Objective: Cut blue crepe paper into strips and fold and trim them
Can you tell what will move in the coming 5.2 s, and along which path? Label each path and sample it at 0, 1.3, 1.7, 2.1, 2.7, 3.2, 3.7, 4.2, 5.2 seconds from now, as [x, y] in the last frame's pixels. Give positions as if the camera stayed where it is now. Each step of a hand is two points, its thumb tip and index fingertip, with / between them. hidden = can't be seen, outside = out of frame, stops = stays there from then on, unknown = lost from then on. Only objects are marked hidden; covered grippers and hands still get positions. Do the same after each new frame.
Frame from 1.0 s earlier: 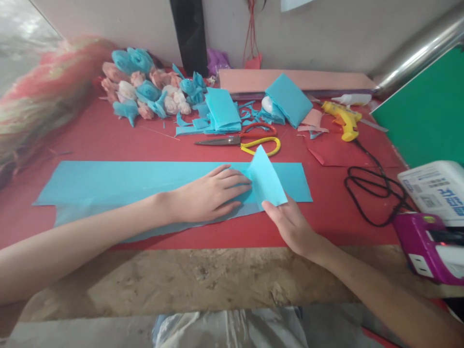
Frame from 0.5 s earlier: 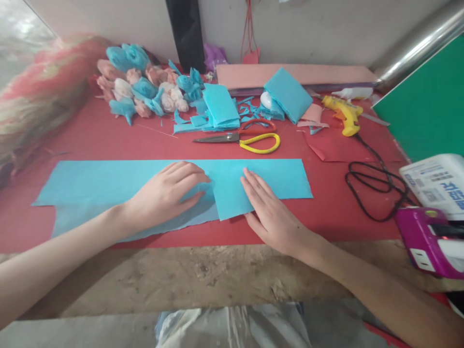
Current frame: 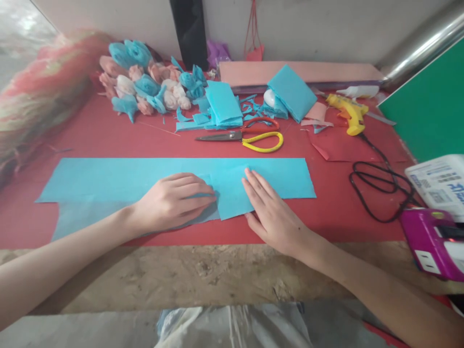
left hand: [206, 203]/[214, 202] [236, 202]/[244, 185] [234, 200]/[247, 186] [234, 202]/[252, 186] [234, 202]/[252, 187] [234, 202]/[252, 191] [235, 202]/[256, 196] [234, 203]/[259, 172] [240, 196]/[259, 184]
right hand: [250, 209]/[241, 181] [269, 187]/[254, 184] [265, 193]/[248, 185] [274, 200]/[262, 205] [270, 210]/[261, 212] [271, 202]/[259, 202] [268, 206]/[259, 206] [266, 202]/[254, 201] [267, 202]/[255, 201]

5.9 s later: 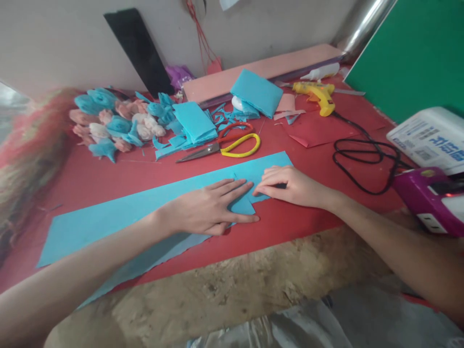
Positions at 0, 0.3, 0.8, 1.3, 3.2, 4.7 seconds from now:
partly folded blue crepe paper strip: [178, 238] [179, 244] [189, 233] [187, 232] [178, 244] [189, 239]
left hand: [230, 224]/[257, 220] [222, 221]/[243, 211] [199, 226]/[211, 220] [199, 221]/[208, 216] [239, 218]/[247, 210] [227, 203]/[244, 182]
right hand: [257, 190]/[255, 201] [258, 188]/[254, 198] [246, 201]/[236, 200] [249, 200]/[236, 193] [268, 169]/[245, 166] [260, 186]/[244, 174]

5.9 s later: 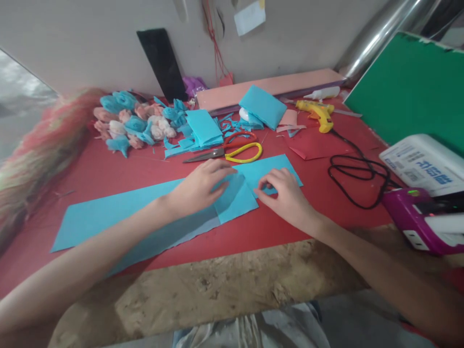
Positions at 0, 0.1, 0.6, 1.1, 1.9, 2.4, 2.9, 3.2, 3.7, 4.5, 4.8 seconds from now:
partly folded blue crepe paper strip: [188, 224] [188, 222] [182, 227] [185, 220] [203, 201] [208, 198] [207, 197] [207, 209] [205, 226] [220, 229] [222, 229]
left hand: [227, 183]/[238, 174] [222, 180]/[226, 171] [223, 190]/[215, 190] [219, 177]/[220, 180] [198, 149]/[198, 163] [202, 158]/[201, 165] [200, 158]/[201, 164] [198, 160]/[202, 155] [180, 177]/[204, 160] [212, 174]/[206, 185] [212, 174]/[205, 185]
right hand: [256, 190]/[260, 193] [249, 200]/[260, 196] [248, 201]/[256, 195] [254, 159]/[258, 168] [211, 151]/[220, 159] [218, 155]/[210, 152] [215, 152]/[207, 149] [223, 155]/[212, 153] [233, 151]/[215, 162] [231, 155]/[226, 173] [228, 148]/[231, 160]

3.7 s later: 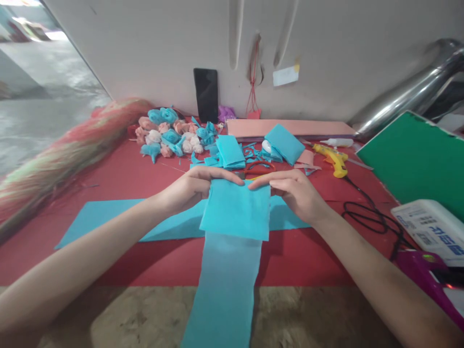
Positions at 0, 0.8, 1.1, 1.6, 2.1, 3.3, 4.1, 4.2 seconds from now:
partly folded blue crepe paper strip: [232, 249] [243, 255] [243, 255] [246, 256] [253, 260] [229, 257] [242, 225] [243, 223]
left hand: [215, 196]/[240, 185] [242, 199]/[232, 206] [242, 198]/[231, 206] [242, 197]/[232, 205] [240, 204]/[244, 194] [246, 209]/[227, 218] [227, 165]/[224, 179] [234, 173]/[227, 183]
right hand: [267, 183]/[251, 190] [264, 186]/[255, 201] [263, 179]/[262, 189] [264, 178]/[268, 191] [254, 195]/[254, 213] [262, 202]/[262, 220] [237, 205]/[238, 197] [239, 201]/[239, 193]

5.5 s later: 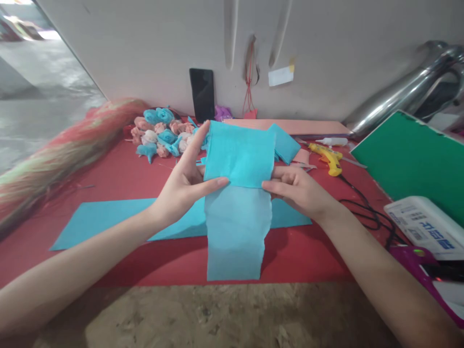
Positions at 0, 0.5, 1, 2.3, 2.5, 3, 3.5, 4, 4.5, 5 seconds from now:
partly folded blue crepe paper strip: [238, 201] [257, 204] [267, 246] [252, 253] [247, 249] [251, 248] [246, 242] [242, 238] [242, 241] [242, 242]
left hand: [231, 179]/[207, 123] [192, 154]/[207, 130] [226, 256]/[242, 218] unknown
right hand: [259, 184]/[246, 184] [264, 184]/[255, 187] [248, 223]/[248, 216] [239, 254]/[230, 240] [245, 243]/[239, 229] [248, 226]/[247, 205] [246, 261]/[233, 240] [242, 273]/[228, 248] [241, 264]/[227, 248] [245, 272]/[228, 260]

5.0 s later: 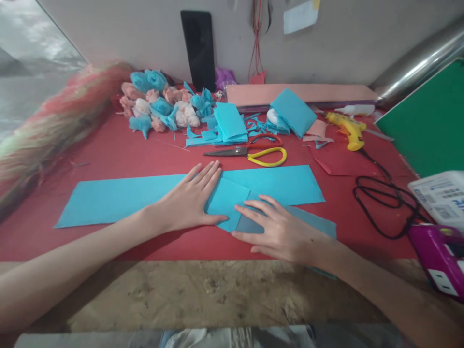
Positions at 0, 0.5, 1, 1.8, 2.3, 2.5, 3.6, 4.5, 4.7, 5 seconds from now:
partly folded blue crepe paper strip: [248, 220] [246, 217] [246, 214] [264, 232] [256, 249] [257, 249] [258, 232] [233, 217] [232, 222] [232, 230]
left hand: [227, 219]/[222, 170] [211, 184]/[207, 158] [210, 180]/[211, 183] [217, 187]/[212, 196] [219, 191]/[217, 198] [216, 185]/[215, 191] unknown
right hand: [251, 249]/[233, 237] [250, 250]/[233, 236] [243, 248]/[228, 228] [259, 197]/[251, 183] [217, 183]/[222, 188] [236, 170]/[239, 177] [245, 177]/[244, 176] [241, 181]/[239, 181] [242, 181]/[241, 184] [247, 180]/[239, 183]

